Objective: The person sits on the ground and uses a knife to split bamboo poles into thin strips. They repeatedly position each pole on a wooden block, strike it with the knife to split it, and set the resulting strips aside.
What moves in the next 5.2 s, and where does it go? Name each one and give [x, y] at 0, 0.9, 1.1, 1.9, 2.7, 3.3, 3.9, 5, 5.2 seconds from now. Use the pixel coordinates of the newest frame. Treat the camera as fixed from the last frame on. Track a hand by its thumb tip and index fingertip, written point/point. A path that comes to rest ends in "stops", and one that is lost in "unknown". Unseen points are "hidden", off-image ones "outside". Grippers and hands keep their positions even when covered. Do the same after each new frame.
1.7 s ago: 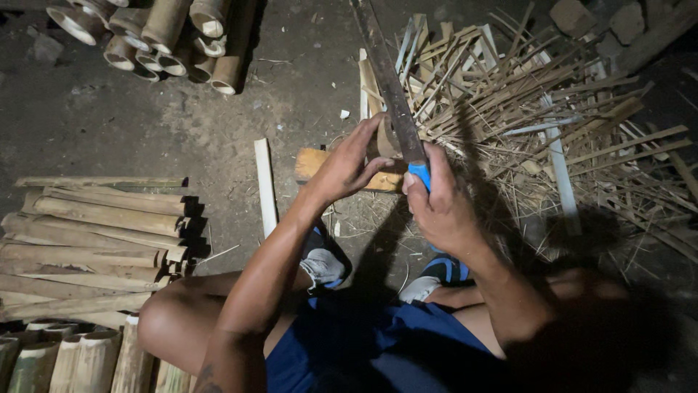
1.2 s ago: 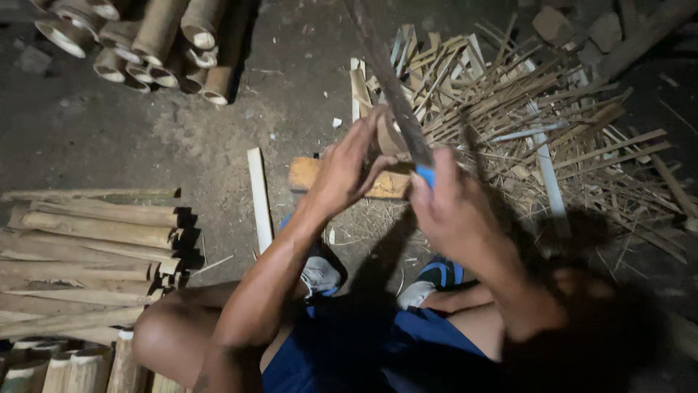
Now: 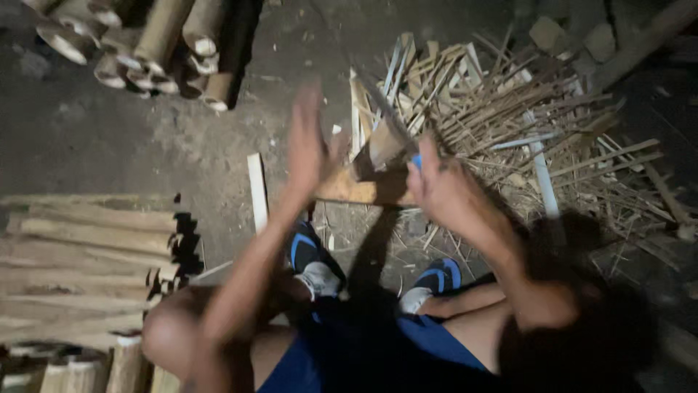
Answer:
long knife with blue handle: [386, 111] [349, 185] [357, 167] [360, 176] [367, 165] [366, 169] [368, 167] [379, 180] [368, 154]
split bamboo section: [378, 150] [331, 180] [321, 145] [330, 118] [324, 113] [334, 118] [342, 110] [361, 152] [353, 151]
left hand: [351, 119]/[325, 77] [320, 131]/[304, 133] [305, 118]/[303, 118] [312, 69]/[309, 48] [297, 63]/[289, 35] [308, 60]/[303, 34] [327, 56]/[325, 29] [352, 112]/[344, 108] [350, 122]/[341, 117]
right hand: [414, 164]/[427, 142] [383, 200]/[387, 193] [390, 201]/[390, 193] [366, 208]/[370, 197] [378, 199]/[378, 193] [382, 192]/[390, 179] [382, 194]/[388, 187] [395, 221]/[394, 230] [392, 211]/[388, 209]

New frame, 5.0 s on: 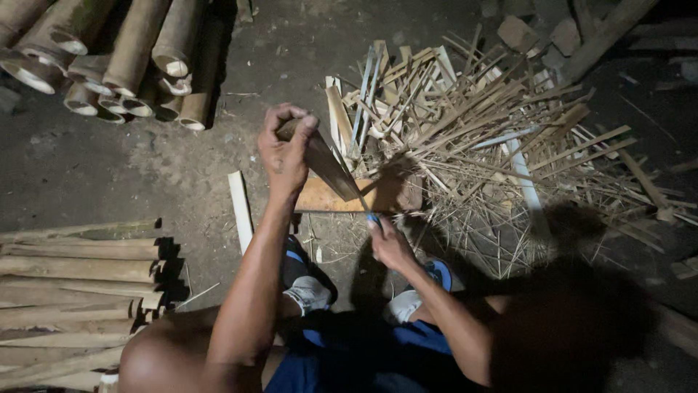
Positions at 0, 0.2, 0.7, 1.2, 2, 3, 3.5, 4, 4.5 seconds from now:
long knife with blue handle: [351, 183] [335, 161] [323, 162] [341, 180] [340, 179] [329, 174] [327, 174] [333, 170] [359, 195]
split bamboo section: [325, 162] [317, 162] [301, 161] [301, 168] [296, 157] [295, 149] [285, 153] [300, 149] [267, 149]
left hand: [311, 122]/[303, 118] [310, 133]/[300, 128] [288, 132]/[280, 127] [278, 130]/[272, 124] [284, 125]/[266, 128] [283, 123]/[271, 123] [270, 133]/[263, 128] [279, 116]/[269, 116] [296, 162]/[292, 159]
right hand: [371, 223]/[372, 232] [365, 216]/[361, 213] [353, 207]/[352, 208] [363, 215]/[367, 213] [356, 211]/[361, 223] [356, 211]/[358, 215] [351, 223]/[354, 212] [350, 202]/[351, 204] [369, 217]/[371, 235]

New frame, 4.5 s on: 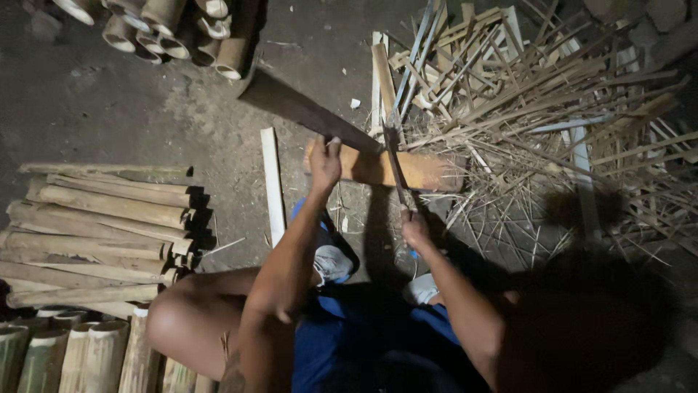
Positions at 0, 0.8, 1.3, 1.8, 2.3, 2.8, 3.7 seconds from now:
long knife with blue handle: [397, 175] [402, 188] [370, 150] [381, 167] [402, 173] [388, 168] [394, 165]
split bamboo section: [311, 114] [321, 96] [338, 135] [335, 144] [336, 132] [341, 122] [326, 118]
left hand: [339, 131]/[334, 127] [348, 121]/[343, 114] [284, 95]/[304, 82] [272, 97]/[304, 105] [306, 105]/[294, 90] [333, 89]/[304, 72] [301, 78]/[260, 76]
right hand: [404, 199]/[403, 217] [401, 212]/[402, 217] [387, 194]/[386, 199] [391, 191]/[394, 197] [400, 199]/[402, 210] [383, 187]/[387, 186] [383, 180]/[387, 196]

